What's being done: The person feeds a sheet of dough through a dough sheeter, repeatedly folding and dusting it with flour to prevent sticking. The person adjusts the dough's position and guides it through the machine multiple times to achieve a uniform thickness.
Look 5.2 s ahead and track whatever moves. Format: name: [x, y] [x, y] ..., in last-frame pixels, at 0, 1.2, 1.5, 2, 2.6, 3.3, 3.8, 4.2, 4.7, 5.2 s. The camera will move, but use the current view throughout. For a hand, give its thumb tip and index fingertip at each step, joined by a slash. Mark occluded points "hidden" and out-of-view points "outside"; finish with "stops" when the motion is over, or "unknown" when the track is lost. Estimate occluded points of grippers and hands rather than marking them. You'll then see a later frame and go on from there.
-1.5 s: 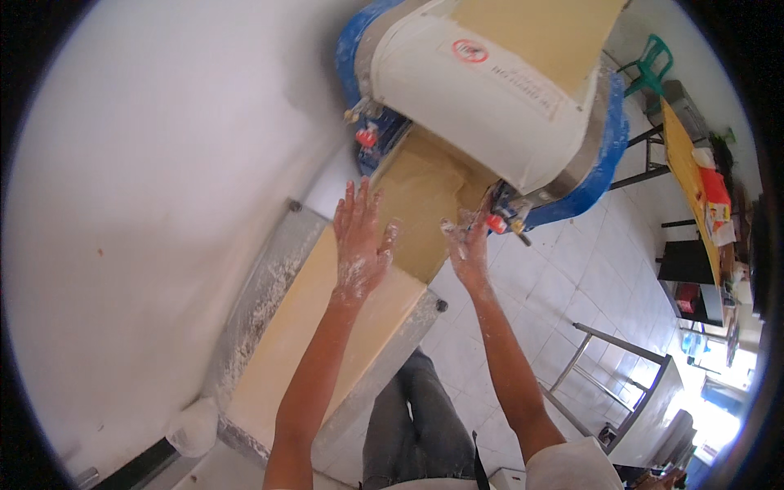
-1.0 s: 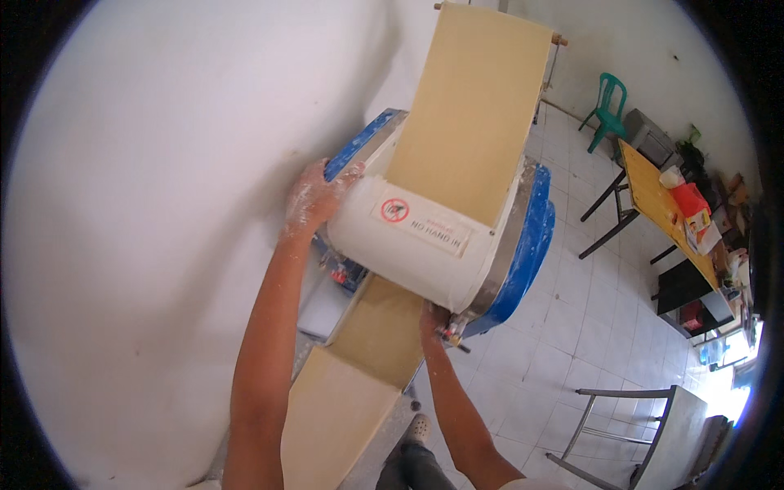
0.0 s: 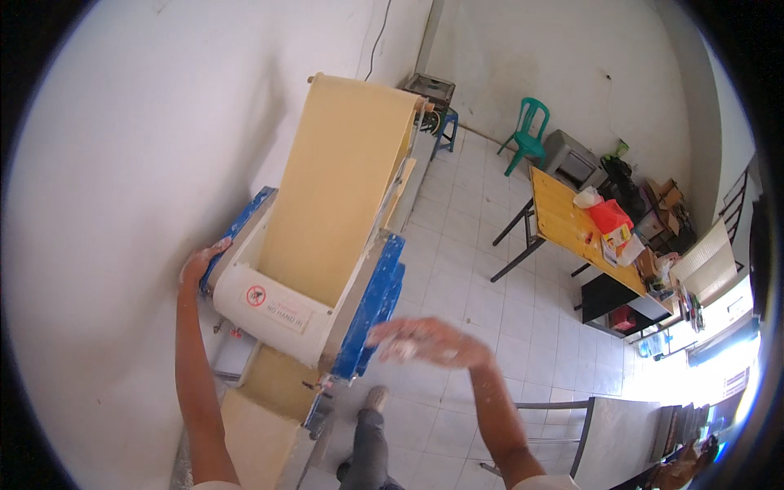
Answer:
long pale yellow dough sheet: [331, 196] [330, 289] [311, 289] [276, 264] [295, 264] [308, 288] [302, 292] [306, 292] [285, 268] [255, 217]
left hand: [227, 240]/[224, 247] [448, 236]/[453, 254] [394, 260]/[382, 269] [351, 248]/[345, 271] [344, 254]/[336, 271] [367, 266]/[358, 271] [358, 273]/[346, 277] [357, 267]/[346, 270] [392, 279]/[386, 287] [518, 379]/[514, 381]
right hand: [408, 353]/[374, 334] [398, 181]/[395, 171] [386, 176]/[392, 173] [380, 173]/[383, 173] [386, 176]/[382, 174] [376, 160]/[378, 161] [395, 169]/[397, 169] [400, 175]/[396, 169] [392, 178]/[389, 180] [324, 151]/[311, 153]

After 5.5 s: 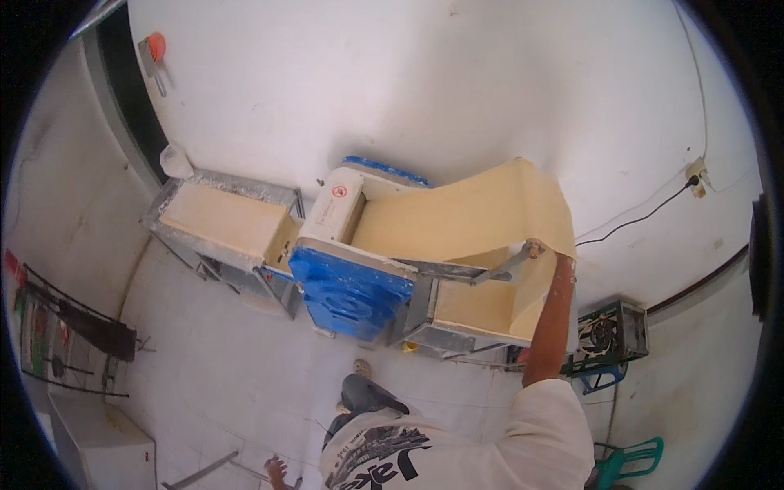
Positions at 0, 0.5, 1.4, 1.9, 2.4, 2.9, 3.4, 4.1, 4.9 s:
long pale yellow dough sheet: [466, 218] [456, 256] [317, 262] [317, 262] [314, 288] [335, 268] [319, 250] [289, 231] [265, 235]
left hand: [274, 451]/[276, 455] [241, 363]/[242, 364] [267, 240]/[272, 242] [321, 269]/[330, 266] [360, 268]/[374, 258] [303, 242]/[306, 244] [285, 210]/[287, 215] [243, 183]/[247, 185] [205, 186]/[210, 188]
right hand: [581, 212]/[575, 208] [566, 259]/[560, 262] [484, 294]/[501, 286] [386, 172]/[394, 171] [372, 165]/[385, 168] [342, 163]/[353, 160] [299, 258]/[312, 264] [202, 212]/[224, 218] [175, 205]/[188, 221]

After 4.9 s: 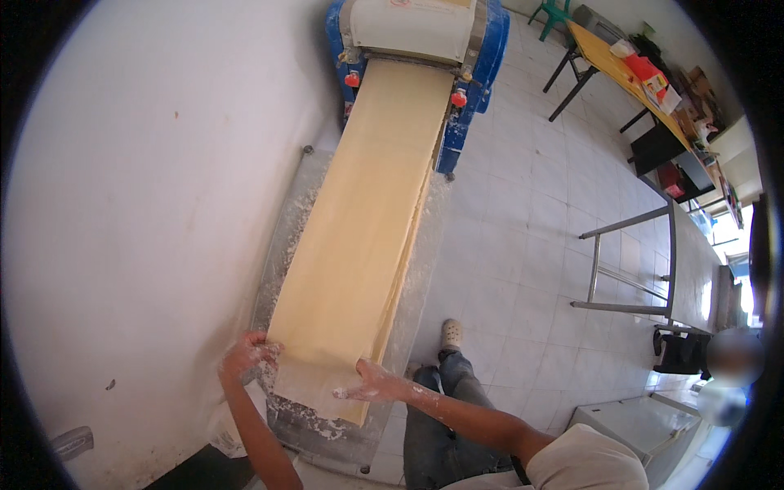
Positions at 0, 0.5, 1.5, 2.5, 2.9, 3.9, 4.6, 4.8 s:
long pale yellow dough sheet: [361, 220] [367, 229] [365, 250] [363, 280] [344, 294] [362, 276] stops
left hand: [280, 345]/[280, 341] [284, 367]/[281, 367] [286, 380]/[280, 376] [289, 388]/[284, 388] [324, 381]/[305, 367] [342, 361]/[310, 349] [322, 381]/[293, 381] [322, 381]/[293, 381]
right hand: [333, 399]/[347, 373] [348, 420]/[349, 382] [367, 425]/[358, 395] [377, 432]/[369, 408] [352, 421]/[345, 407] [325, 306]/[317, 283] [332, 283]/[314, 252] [334, 333]/[308, 312]

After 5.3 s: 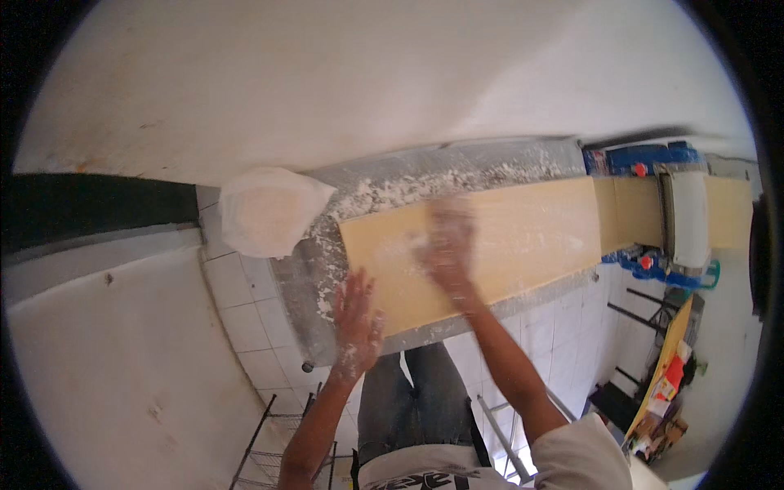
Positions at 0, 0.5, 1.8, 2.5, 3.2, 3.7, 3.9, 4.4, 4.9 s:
long pale yellow dough sheet: [490, 245] [490, 245] [692, 188] [730, 205] [718, 207] [727, 222] [727, 222] [727, 222] [671, 219]
left hand: [387, 312]/[375, 278] [423, 304]/[406, 263] [710, 246]/[704, 213] [700, 216]/[685, 186] [696, 204]/[679, 180] [710, 175]/[702, 156] [682, 172]/[674, 162] [621, 224]/[620, 217] [622, 200]/[626, 182]
right hand: [423, 238]/[441, 203] [528, 241]/[558, 228] [683, 226]/[683, 215] [730, 196]/[728, 188] [710, 194]/[705, 188] [653, 295]/[647, 296] [634, 312]/[629, 314] [618, 322]/[613, 314] [594, 236]/[600, 226]

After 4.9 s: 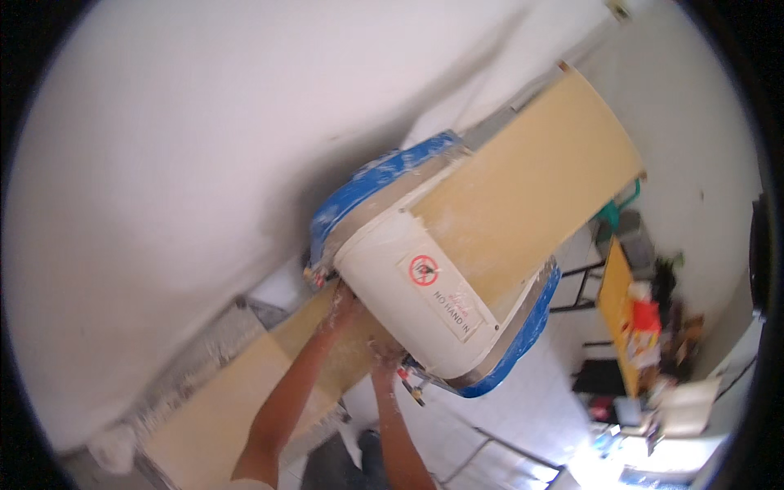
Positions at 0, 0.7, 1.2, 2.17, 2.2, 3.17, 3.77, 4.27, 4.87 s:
long pale yellow dough sheet: [355, 343] [386, 346] [353, 408] [255, 434] [255, 435] [250, 418] [240, 429] [232, 422] [245, 409]
left hand: [374, 288]/[370, 262] [294, 320]/[291, 320] [244, 348]/[241, 347] [159, 418]/[160, 412] [159, 419]/[160, 413] [148, 435]/[142, 430] [150, 447]/[140, 438] [158, 456]/[159, 454] [156, 463]/[161, 465]
right hand: [364, 348]/[368, 332] [345, 356]/[354, 340] [291, 416]/[291, 391] [189, 477]/[198, 454] [189, 477]/[199, 454] outside/[198, 473] outside [365, 382]/[374, 380] [365, 355]/[364, 340]

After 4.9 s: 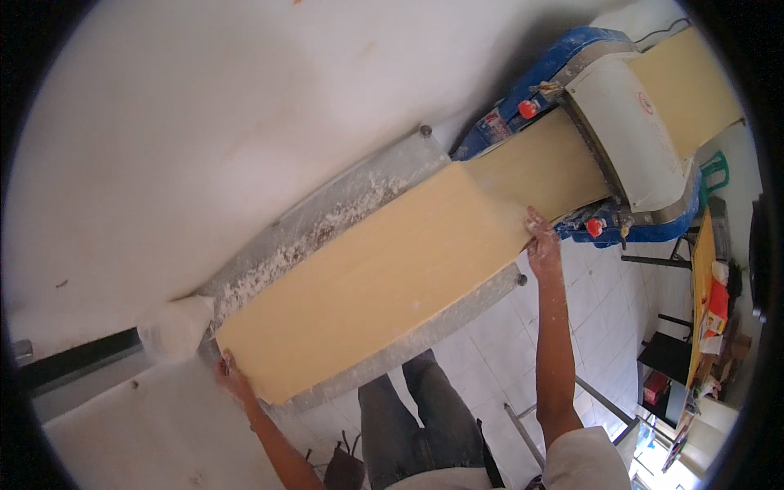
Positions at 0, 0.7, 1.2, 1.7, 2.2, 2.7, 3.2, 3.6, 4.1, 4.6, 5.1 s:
long pale yellow dough sheet: [404, 257] [380, 277] [379, 283] [379, 285] [404, 263] stops
left hand: [225, 352]/[230, 357] [240, 340]/[236, 344] [243, 345]/[244, 348] [244, 340]/[242, 344] [261, 337]/[244, 329] [295, 352]/[272, 325] [276, 346]/[246, 326] [264, 344]/[239, 328] [285, 334]/[253, 315] [262, 322]/[240, 301] [440, 249]/[430, 206]
right hand: [531, 222]/[527, 210] [558, 205]/[558, 193] [553, 202]/[554, 187] [548, 215]/[549, 203] [190, 343]/[182, 331] [199, 331]/[198, 319] [347, 269]/[371, 228] [321, 278]/[332, 240] [454, 215]/[480, 184] [297, 301]/[299, 272] [518, 210]/[539, 195]

